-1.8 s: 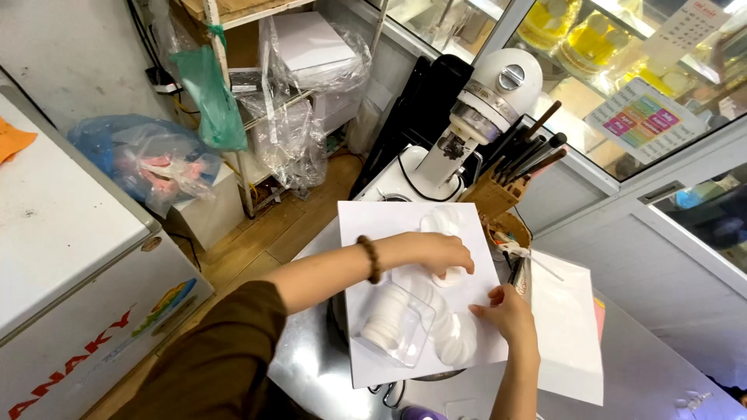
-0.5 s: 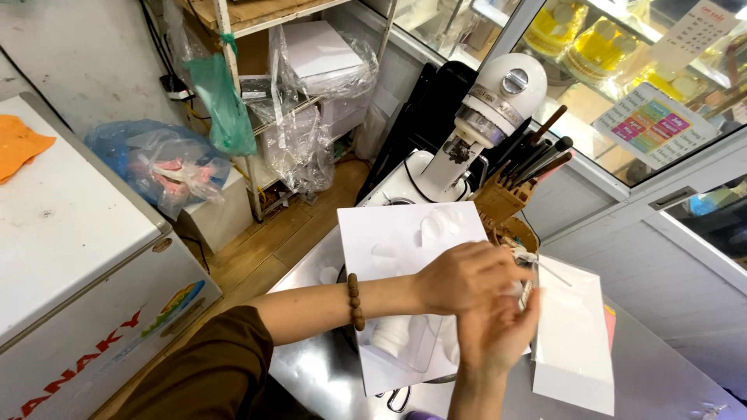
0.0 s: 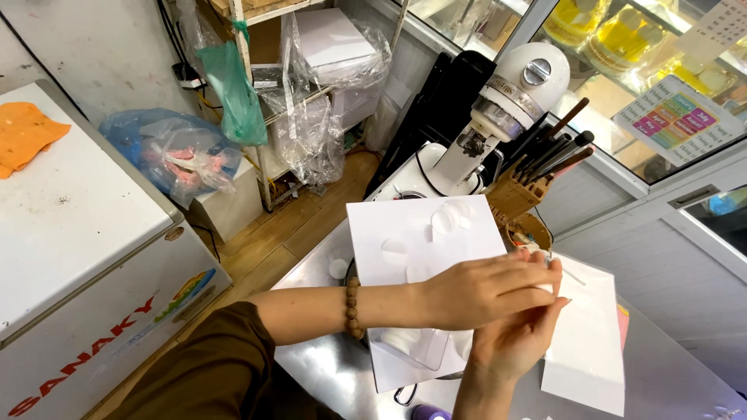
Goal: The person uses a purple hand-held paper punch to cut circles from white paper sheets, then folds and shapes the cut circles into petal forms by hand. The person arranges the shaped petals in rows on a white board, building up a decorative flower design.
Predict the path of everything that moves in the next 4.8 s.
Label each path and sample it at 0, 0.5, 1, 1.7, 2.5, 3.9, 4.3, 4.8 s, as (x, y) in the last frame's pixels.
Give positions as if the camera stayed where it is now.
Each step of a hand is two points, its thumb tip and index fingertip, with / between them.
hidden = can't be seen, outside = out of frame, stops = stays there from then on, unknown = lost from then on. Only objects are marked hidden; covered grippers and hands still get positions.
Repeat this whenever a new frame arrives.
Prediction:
clear plastic box of paper circles: (414, 342) (407, 329) (408, 334) (410, 332) (409, 331) (413, 330) (412, 328) (406, 327)
thick stack of white paper circles: (497, 327) (475, 353) (458, 364) (456, 365) (452, 363) (421, 357) (406, 351) (398, 348)
left hand: (533, 307)/(550, 293) (399, 343)/(422, 329) (401, 356)/(408, 365) (397, 349)/(397, 348) (395, 349)/(399, 348) (402, 341)/(422, 333) (411, 347)/(433, 331) (416, 345)/(425, 327)
right hand: (567, 303)/(554, 260) (480, 366)/(491, 349) (463, 376)/(469, 358) (461, 376)/(467, 358) (457, 374)/(462, 357) (436, 372)/(431, 351) (418, 366)/(414, 342) (414, 368)/(420, 354)

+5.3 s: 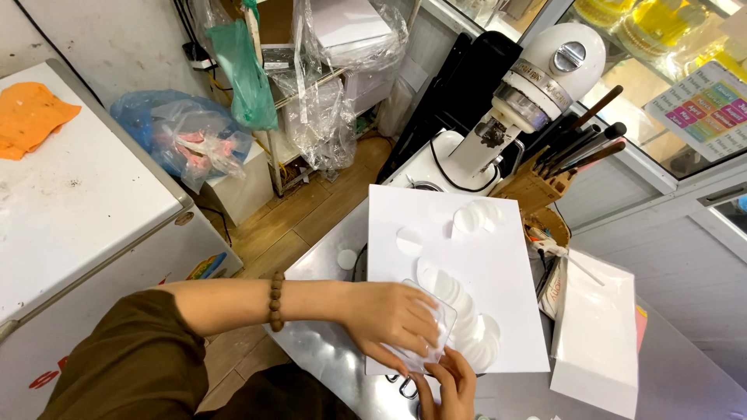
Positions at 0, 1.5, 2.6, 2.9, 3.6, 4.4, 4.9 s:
clear plastic box of paper circles: (414, 329) (399, 335) (409, 343) (442, 336) (479, 373) outside (569, 342)
left hand: (406, 376)/(424, 358) (365, 387)/(383, 344) (378, 375)/(415, 318) (375, 374)/(405, 338) outside/(484, 412) outside unknown
right hand: (418, 372)/(431, 364) (409, 372)/(421, 370) (458, 378)/(459, 371) (479, 382)/(476, 370) outside/(523, 413) outside (524, 354)/(531, 351)

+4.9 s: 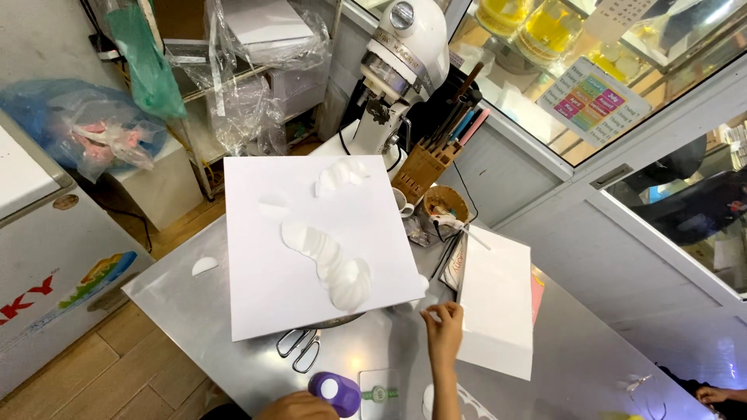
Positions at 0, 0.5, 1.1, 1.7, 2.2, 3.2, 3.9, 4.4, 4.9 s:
purple paper punch: (335, 393) (333, 408) (327, 384) (300, 382) (213, 334) (227, 338) stops
thin bunch of white paper circles: (430, 400) (430, 400) (430, 400) (430, 400) (430, 400) (442, 387) (457, 375) (452, 379) (444, 387)
right hand: (423, 312)/(431, 308) (383, 318)/(385, 311) (365, 411)/(404, 387) unknown

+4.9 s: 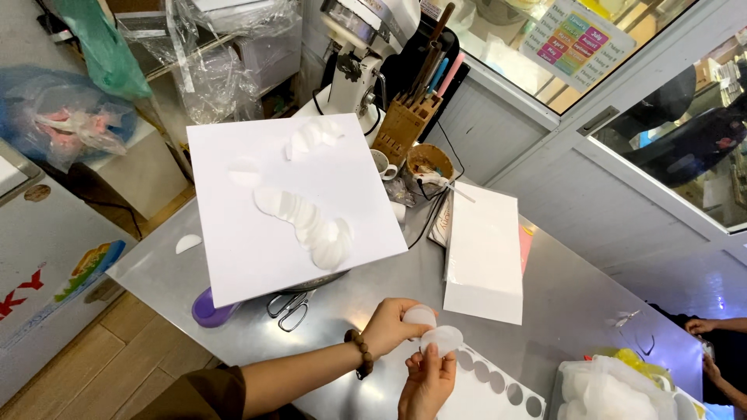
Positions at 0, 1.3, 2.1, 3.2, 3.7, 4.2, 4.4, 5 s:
clear plastic box of paper circles: (398, 213) (396, 227) (362, 337) (365, 355) (365, 352) (373, 360) (374, 357) (373, 349)
thin bunch of white paper circles: (434, 335) (409, 336) (423, 361) (376, 334) hidden hidden hidden hidden
left hand: (428, 327)/(433, 316) (405, 259)/(407, 254) (388, 355)/(386, 347) (354, 381)/(364, 342) (354, 383)/(361, 339) (362, 383)/(381, 336) (364, 382)/(383, 334) (351, 327)/(366, 312)
right hand: (435, 347)/(437, 341) (413, 334)/(416, 331) (421, 365)/(429, 358) (383, 341)/(382, 332) (384, 347)/(387, 325) (378, 368)/(399, 351) (373, 367)/(391, 352) (396, 361)/(401, 340)

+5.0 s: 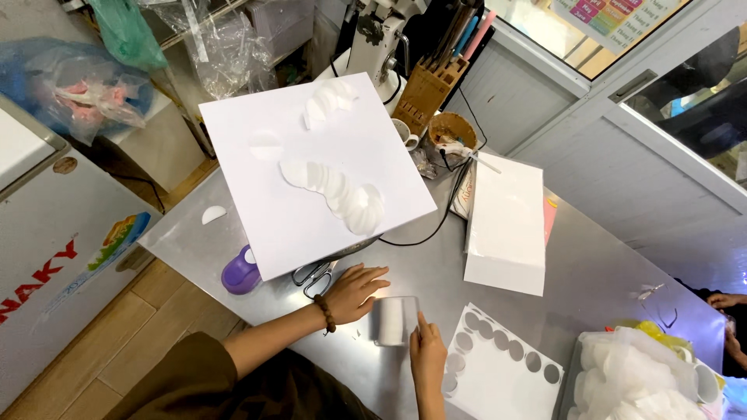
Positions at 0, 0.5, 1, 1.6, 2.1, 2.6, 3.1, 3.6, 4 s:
clear plastic box of paper circles: (394, 321) (401, 294) (399, 238) (398, 182) hidden hidden hidden hidden hidden
white paper sheet with punched holes: (502, 370) (502, 370) (502, 370) (489, 376) (444, 346) (448, 319) (438, 318) (435, 318) (432, 315)
left hand: (372, 300)/(387, 285) (359, 298)/(378, 289) (307, 332)/(325, 316) (419, 419)/(443, 402) (371, 378)/(388, 364) (383, 315)/(389, 298) (400, 290)/(407, 266) (395, 281)/(402, 265) (399, 270)/(403, 259)
right hand: (417, 332)/(421, 312) (424, 300)/(428, 287) (405, 236)/(417, 230) (513, 409)/outside (481, 370)/(480, 382) (465, 361)/(467, 354) (441, 356)/(449, 349) (432, 355)/(440, 350) (431, 352)/(432, 345)

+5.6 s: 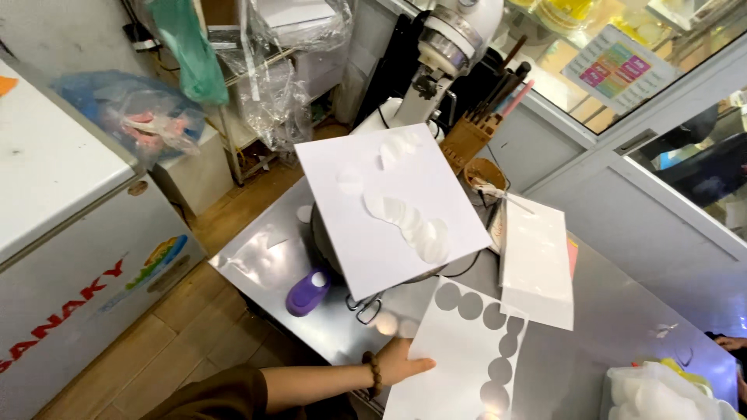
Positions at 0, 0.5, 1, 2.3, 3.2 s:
purple paper punch: (307, 293) (316, 285) (410, 354) (426, 347) (425, 353)
white paper sheet with punched holes: (458, 356) (480, 382) (498, 402) (491, 382) (478, 378)
left hand: (430, 364)/(429, 351) (325, 299)/(311, 266) (406, 358)/(412, 341) (431, 315)/(428, 317) (439, 360)/(425, 346)

